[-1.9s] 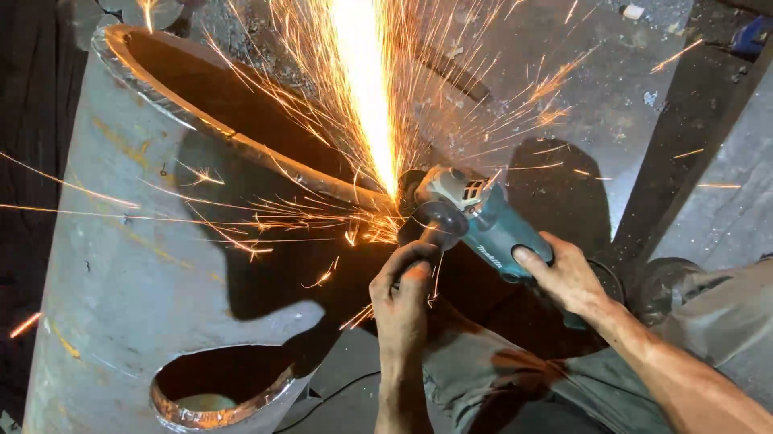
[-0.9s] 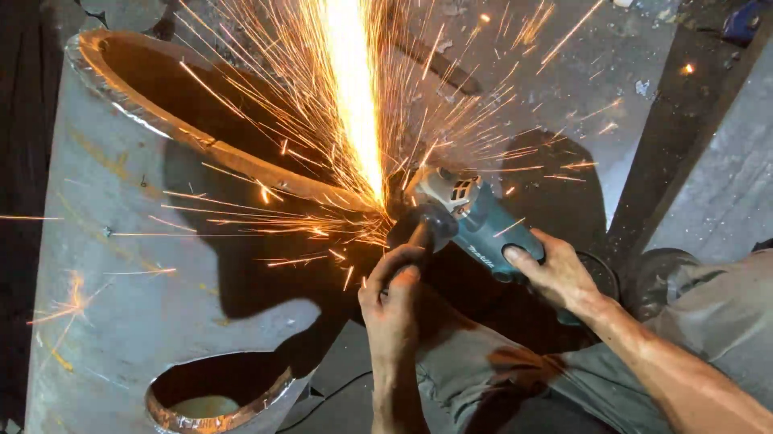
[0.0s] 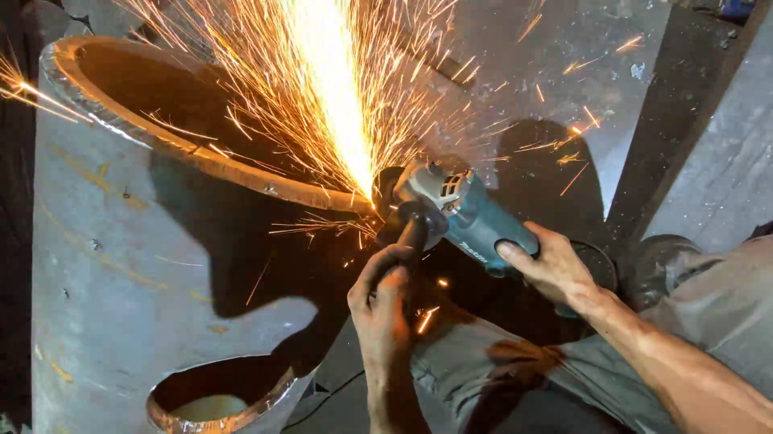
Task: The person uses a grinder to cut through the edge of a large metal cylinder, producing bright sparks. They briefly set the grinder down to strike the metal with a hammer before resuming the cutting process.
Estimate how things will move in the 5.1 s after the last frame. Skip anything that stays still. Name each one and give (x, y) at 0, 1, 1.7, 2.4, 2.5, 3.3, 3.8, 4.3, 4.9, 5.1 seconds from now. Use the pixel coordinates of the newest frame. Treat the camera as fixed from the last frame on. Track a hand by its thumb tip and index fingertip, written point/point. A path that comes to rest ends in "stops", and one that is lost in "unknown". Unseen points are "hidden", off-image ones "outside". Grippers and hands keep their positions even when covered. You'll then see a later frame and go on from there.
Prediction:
teal angle grinder: (459, 215) (456, 213) (456, 214) (468, 210) (474, 216) (467, 207) (466, 211) (466, 208) (469, 207) (475, 210)
left hand: (399, 270)/(410, 256) (396, 272)/(406, 254) (398, 272)/(407, 253) (415, 257)/(423, 235) (420, 261)/(429, 241) (412, 252)/(420, 232) (415, 243)/(425, 219) (411, 249)/(419, 225) (412, 266)/(420, 241) (418, 254)/(428, 233)
right hand: (501, 248)/(510, 241) (498, 246)/(506, 239) (499, 247)/(504, 244) (510, 236)/(512, 229) (517, 247)/(522, 241) (504, 230)/(511, 224) (503, 229)/(504, 221) (501, 232)/(507, 221) (505, 234)/(509, 222) (507, 229)/(511, 222)

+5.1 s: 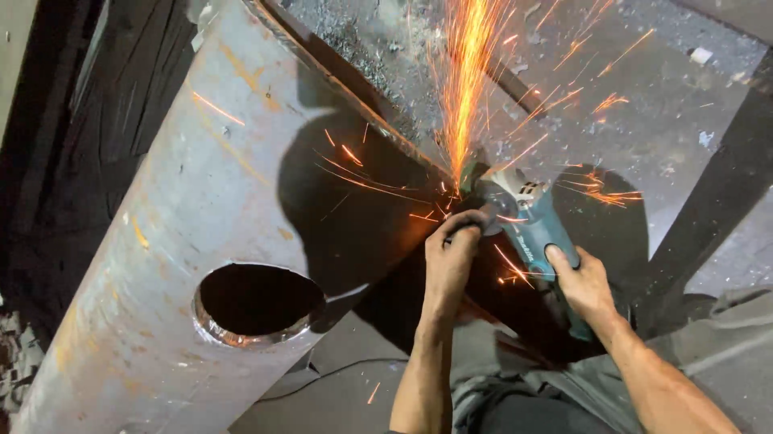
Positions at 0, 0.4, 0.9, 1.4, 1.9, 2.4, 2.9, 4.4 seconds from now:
teal angle grinder: (524, 221) (523, 217) (519, 211) (496, 205) (501, 207) (500, 206) (512, 212) (510, 224)
left hand: (473, 233)/(484, 220) (470, 226)/(481, 215) (466, 225)/(477, 209) (439, 229)/(447, 209) (447, 235)/(457, 216) (452, 223)/(463, 205) (455, 226)/(462, 212) (449, 230)/(457, 218)
right hand: (550, 252)/(553, 252) (546, 249)/(553, 245) (540, 245)/(546, 245) (525, 236)/(532, 242) (529, 242)/(533, 248) (523, 235)/(525, 249) (531, 246)/(538, 254) (529, 255)/(537, 257)

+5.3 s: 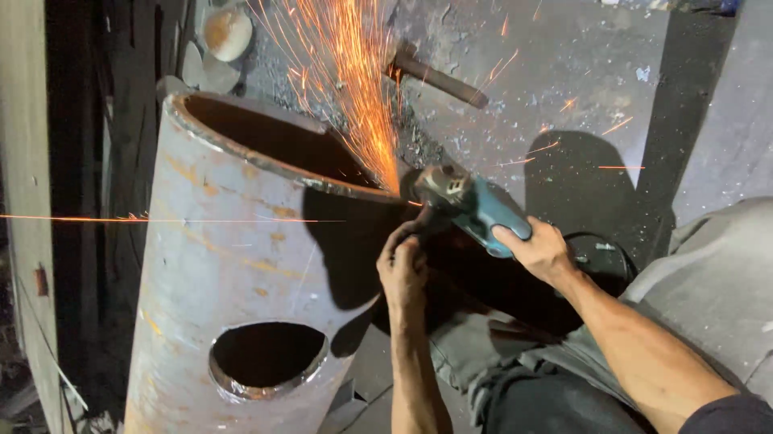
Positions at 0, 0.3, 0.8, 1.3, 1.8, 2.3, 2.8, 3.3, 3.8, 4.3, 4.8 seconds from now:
left hand: (412, 241)/(416, 226) (419, 234)/(423, 221) (419, 231)/(425, 218) (417, 231)/(423, 216) (414, 225)/(421, 212) (409, 226)/(417, 214) (411, 223)/(417, 211) (411, 219)/(417, 207) (409, 227)/(414, 213) (397, 234)/(402, 218) (391, 241)/(397, 224)
right hand: (500, 233)/(514, 228) (500, 234)/(515, 231) (497, 236)/(513, 239) (498, 235)/(515, 219) (498, 237)/(510, 232) (491, 239)/(506, 241) (494, 234)/(507, 235) (497, 231)/(512, 232) (494, 234)/(514, 232) (485, 237)/(511, 232) (484, 241)/(506, 244)

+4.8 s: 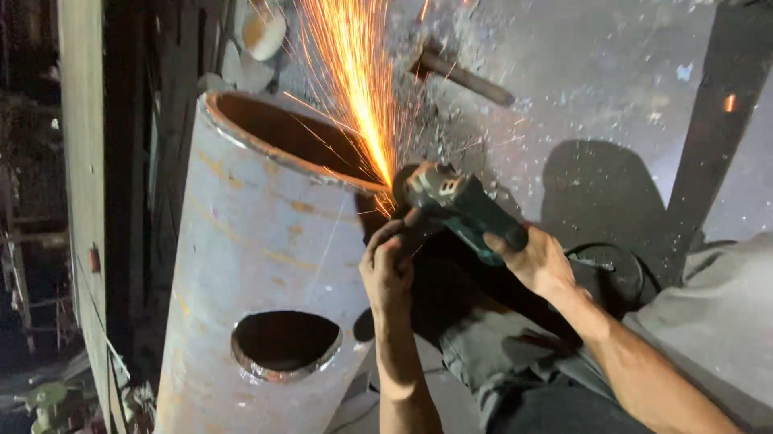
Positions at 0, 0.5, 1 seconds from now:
teal angle grinder: (461, 210) (482, 206) (499, 191)
left hand: (396, 245)/(402, 228) (421, 233)/(427, 217) (439, 220)/(443, 203)
right hand: (492, 245)/(517, 248) (508, 232)/(526, 239) (526, 219)/(541, 225)

